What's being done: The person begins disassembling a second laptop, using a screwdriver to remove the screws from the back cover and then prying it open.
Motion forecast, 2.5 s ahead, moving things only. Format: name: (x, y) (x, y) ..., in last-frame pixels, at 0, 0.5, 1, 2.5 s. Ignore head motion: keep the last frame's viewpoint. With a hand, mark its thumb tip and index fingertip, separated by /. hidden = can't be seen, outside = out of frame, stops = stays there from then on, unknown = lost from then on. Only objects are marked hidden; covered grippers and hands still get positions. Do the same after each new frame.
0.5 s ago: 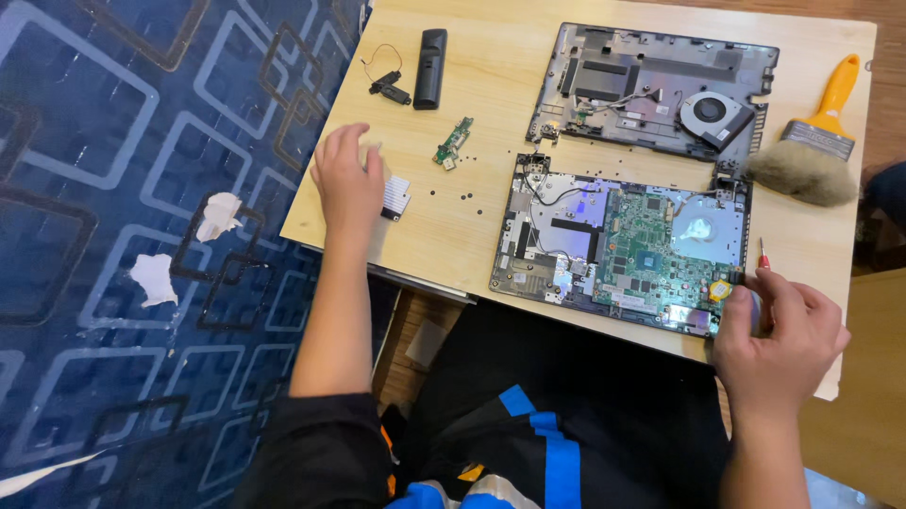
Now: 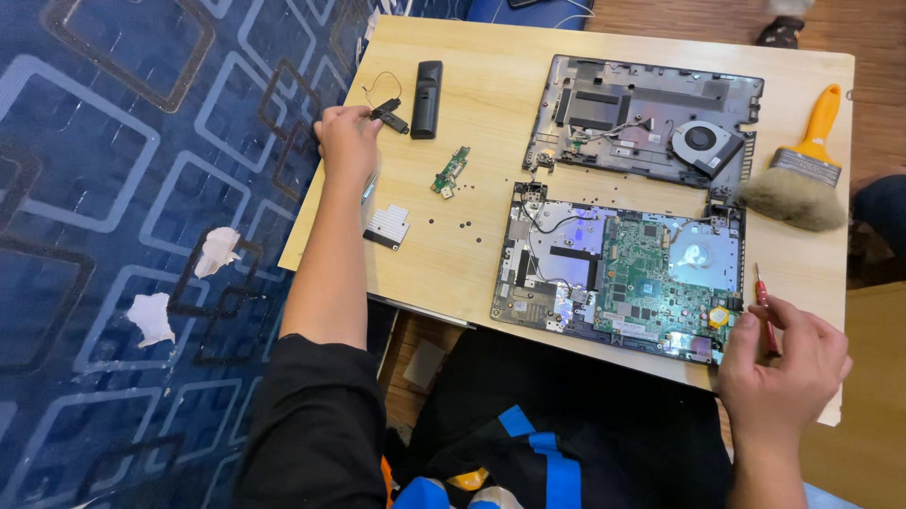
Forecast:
left hand: (377, 121)/(371, 112) (380, 122)/(379, 119) (362, 194)/(348, 172) (343, 195)/(335, 192)
right hand: (749, 321)/(762, 304) (751, 316)/(764, 301) (739, 314)/(753, 302) (739, 317)/(741, 306)

